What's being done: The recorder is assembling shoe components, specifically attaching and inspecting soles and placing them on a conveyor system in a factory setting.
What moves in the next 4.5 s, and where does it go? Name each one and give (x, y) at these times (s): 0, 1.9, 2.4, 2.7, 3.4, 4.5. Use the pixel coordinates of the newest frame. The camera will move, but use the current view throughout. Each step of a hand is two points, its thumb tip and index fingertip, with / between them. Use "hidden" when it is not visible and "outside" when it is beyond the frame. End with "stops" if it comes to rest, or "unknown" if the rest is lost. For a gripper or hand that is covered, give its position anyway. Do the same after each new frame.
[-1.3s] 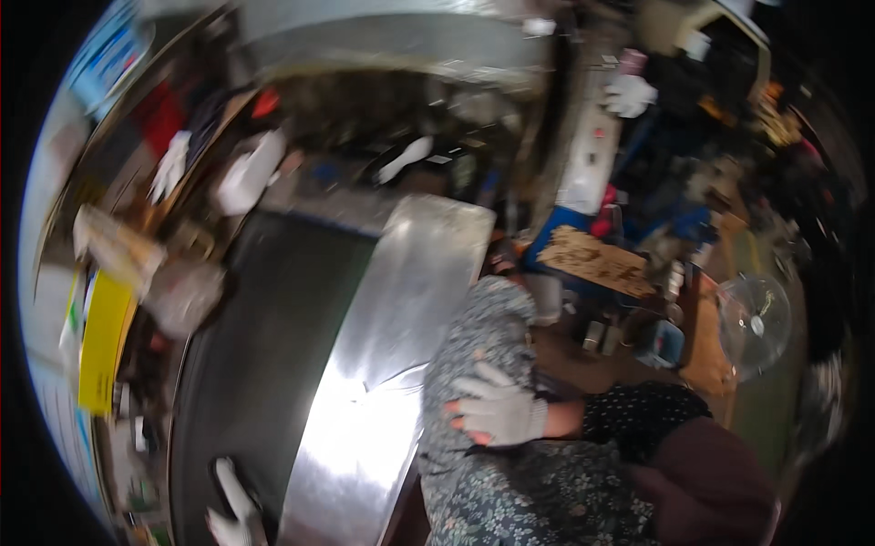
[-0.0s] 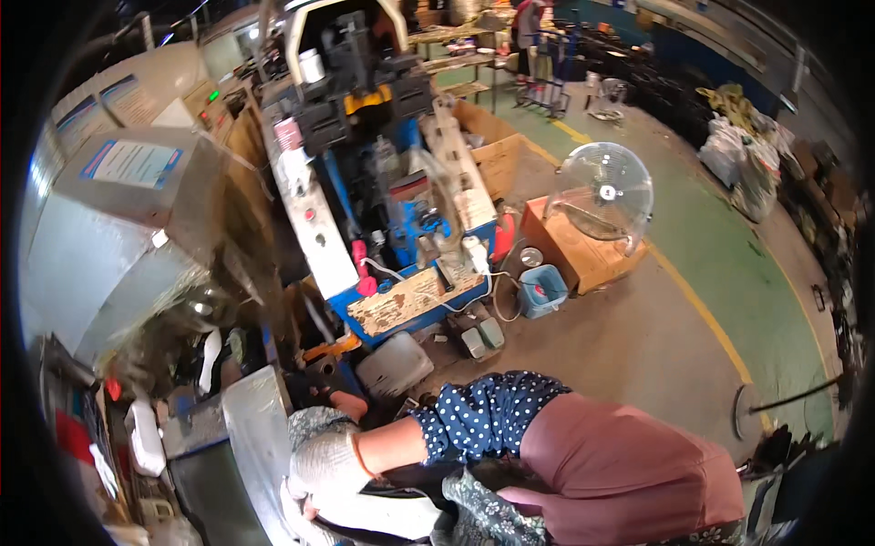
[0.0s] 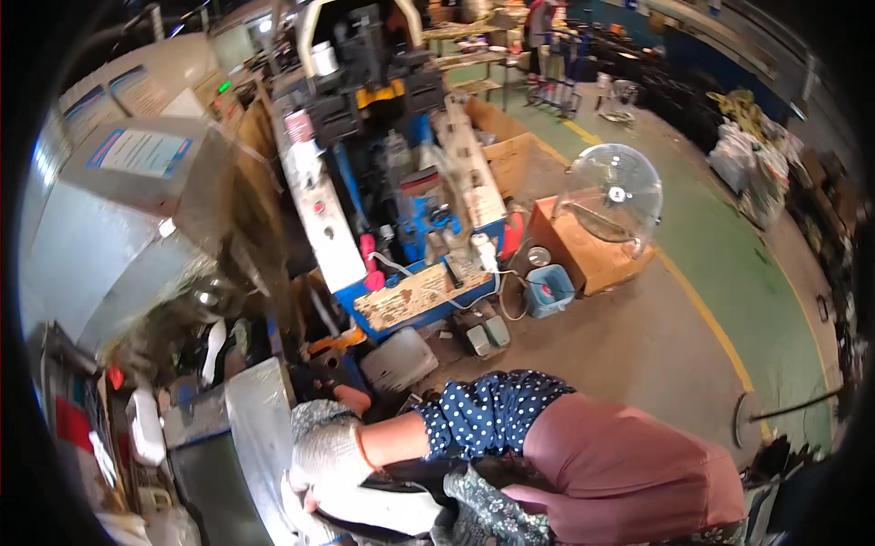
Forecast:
black shoe on green last with white insole: (383, 506) (361, 485) (370, 483) (391, 483) (393, 485) (401, 418)
left hand: (284, 486)/(289, 469) (344, 516)/(311, 501) (270, 508)/(282, 476) (298, 490)/(302, 470) (328, 490)/(307, 469) (418, 452)/(363, 426)
right hand: (313, 504)/(302, 493) (352, 506)/(328, 466) (370, 511)/(337, 471) (310, 465)/(302, 463) (309, 480)/(297, 479) (360, 411)/(363, 428)

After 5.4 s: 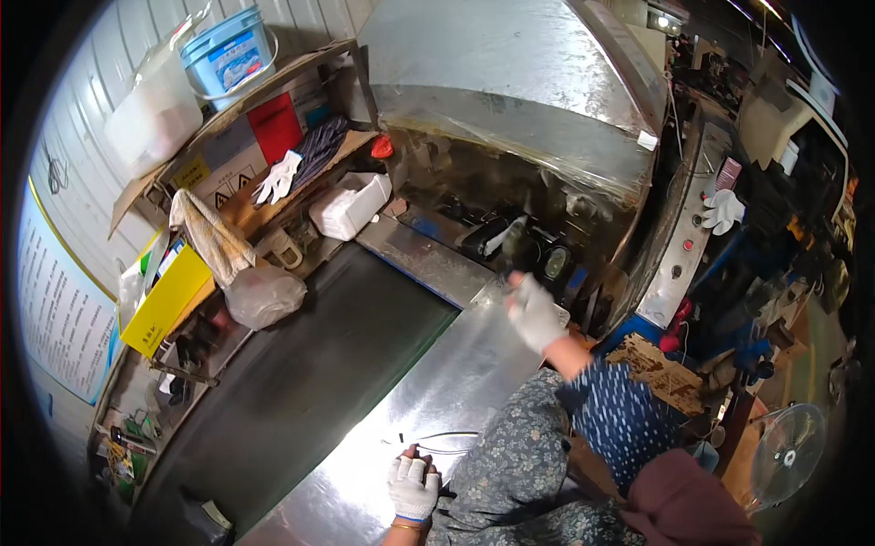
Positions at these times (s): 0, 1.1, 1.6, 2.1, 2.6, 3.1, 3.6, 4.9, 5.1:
black shoe on green last with white insole: (206, 520) (209, 475) (237, 470) (485, 473) (508, 512) (543, 506) (531, 504) (507, 486) (505, 499)
left hand: (431, 472)/(427, 462) (238, 487)/(218, 470) (254, 476)/(254, 480) (403, 490)/(407, 459) (509, 473)/(499, 431) (542, 483)/(526, 448) (520, 476)/(513, 442) (470, 454)/(492, 430) (489, 443)/(518, 433)
right hand: (509, 310)/(516, 290) (491, 485)/(483, 476) (488, 490)/(482, 482) (524, 415)/(530, 393) (511, 479)/(508, 450) (568, 458)/(541, 467) (540, 500)/(543, 473) (526, 523)/(554, 467) (551, 479)/(542, 444)

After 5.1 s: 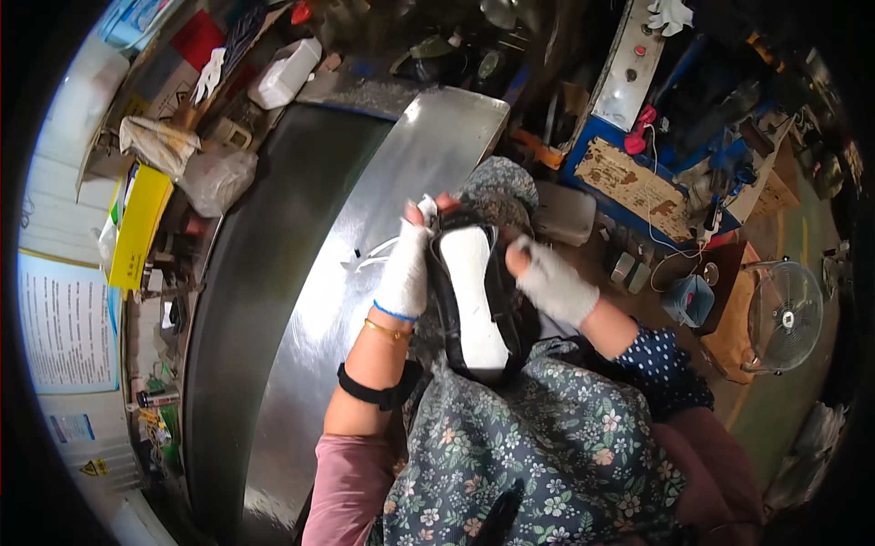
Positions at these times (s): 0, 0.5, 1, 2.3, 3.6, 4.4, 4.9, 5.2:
black shoe on green last with white insole: (429, 57) (429, 57) (429, 57) (429, 57) (429, 57) (435, 39) (400, 51) (387, 51)
black shoe on green last with white insole: (474, 298) (483, 312) (475, 317) (585, 292) (356, 49) stops
left hand: (419, 202)/(461, 200) (455, 245)/(450, 223) (449, 257)/(435, 223) (550, 333)/(559, 291) (393, 267)/(383, 254) stops
right hand: (504, 249)/(496, 219) (462, 245)/(437, 228) (461, 227)/(433, 229) (609, 256)/(585, 238) (454, 56)/(455, 49) (423, 52)/(419, 41) (388, 62)/(414, 38) (417, 70)/(415, 51)

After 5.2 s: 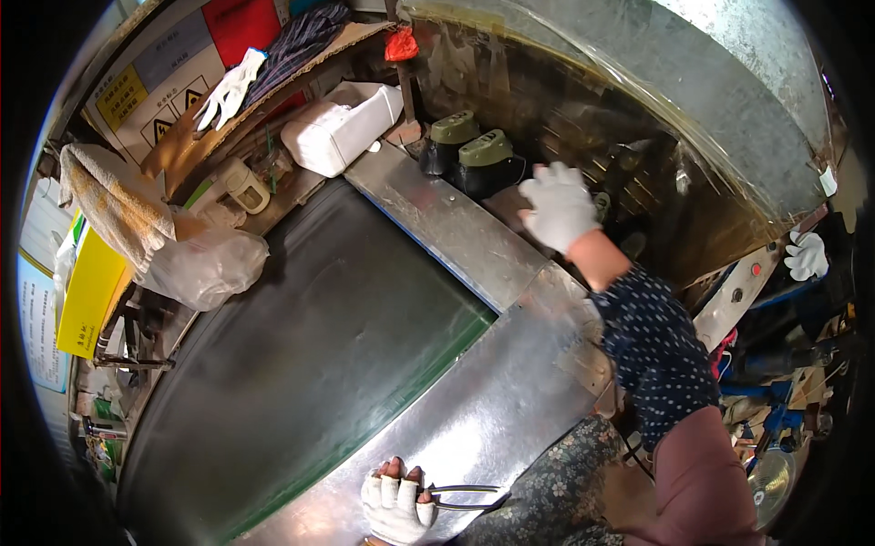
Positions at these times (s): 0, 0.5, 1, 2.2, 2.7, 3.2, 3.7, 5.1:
black shoe on green last with white insole: hidden hidden outside (199, 529) (242, 465) hidden hidden hidden
left hand: (429, 497)/(416, 479) (429, 489)/(415, 464) (436, 472)/(423, 459) (207, 489)/(207, 485) (272, 440)/(248, 430) outside outside outside
right hand: (527, 217)/(532, 184) (570, 202)/(575, 182) (552, 526)/(548, 514) (521, 539)/(519, 536) (521, 545)/(517, 543) outside/(619, 520) outside outside

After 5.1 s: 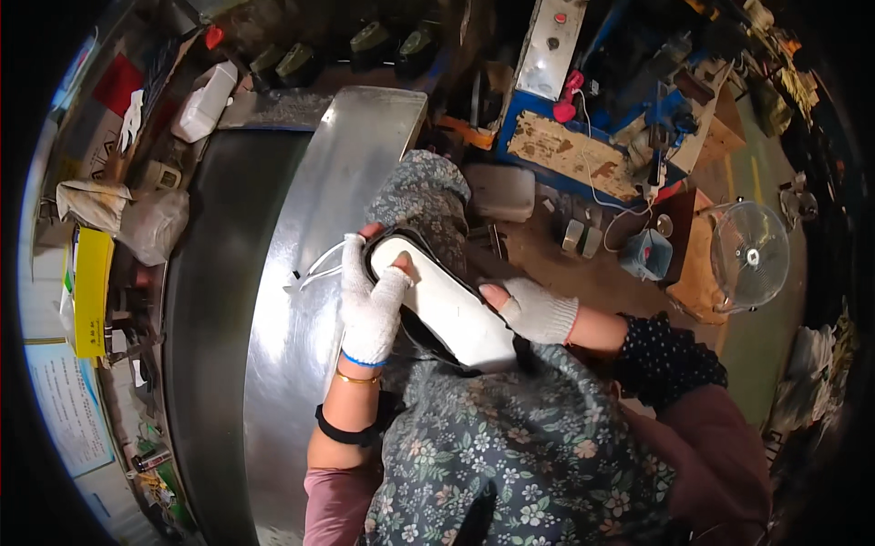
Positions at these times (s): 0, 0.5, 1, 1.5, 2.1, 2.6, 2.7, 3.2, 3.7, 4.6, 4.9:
black shoe on green last with white insole: (440, 303) (440, 319) (434, 301) (427, 289) (402, 276) (431, 288) (442, 291) (447, 300) (451, 301) (543, 295) (505, 290)
left hand: (396, 262)/(378, 230) (393, 286)/(377, 247) (396, 254)/(376, 226) (366, 259)/(367, 224) (399, 309)/(343, 280) (320, 232)/(385, 212) (359, 234)/(398, 216) (401, 257)/(383, 213) (438, 271)/(388, 214) (493, 331)/(505, 293) (354, 251)/(342, 241)
right hand: (476, 275)/(468, 286) (440, 289)/(449, 280) (427, 262)/(437, 247) (445, 297)/(441, 256) (410, 287)/(406, 245) (448, 303)/(443, 253) (457, 228)/(431, 216) (398, 234)/(384, 240) (427, 236)/(393, 222) (574, 247)/(541, 259) (577, 255)/(540, 246)

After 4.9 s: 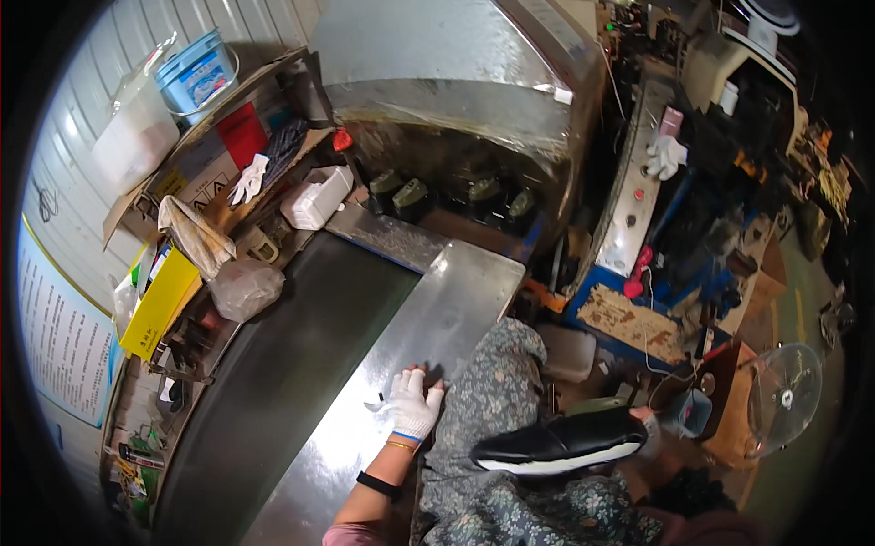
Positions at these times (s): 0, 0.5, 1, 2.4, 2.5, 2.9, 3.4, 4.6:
black shoe on green last with white insole: (561, 441) (441, 206) stops
left hand: (442, 386)/(432, 375) (443, 391)/(431, 376) (457, 378)/(460, 372) (565, 442)/(574, 411) (567, 441)/(575, 411) (568, 442)/(581, 419) (584, 442)/(582, 421) (433, 326)/(440, 321)
right hand: (631, 418)/(600, 408) (436, 263)/(432, 249) (474, 449)/(462, 437) (507, 449)/(493, 435) (506, 446)/(491, 432) (499, 445)/(484, 431) (502, 454)/(485, 441) (489, 423)/(473, 418)

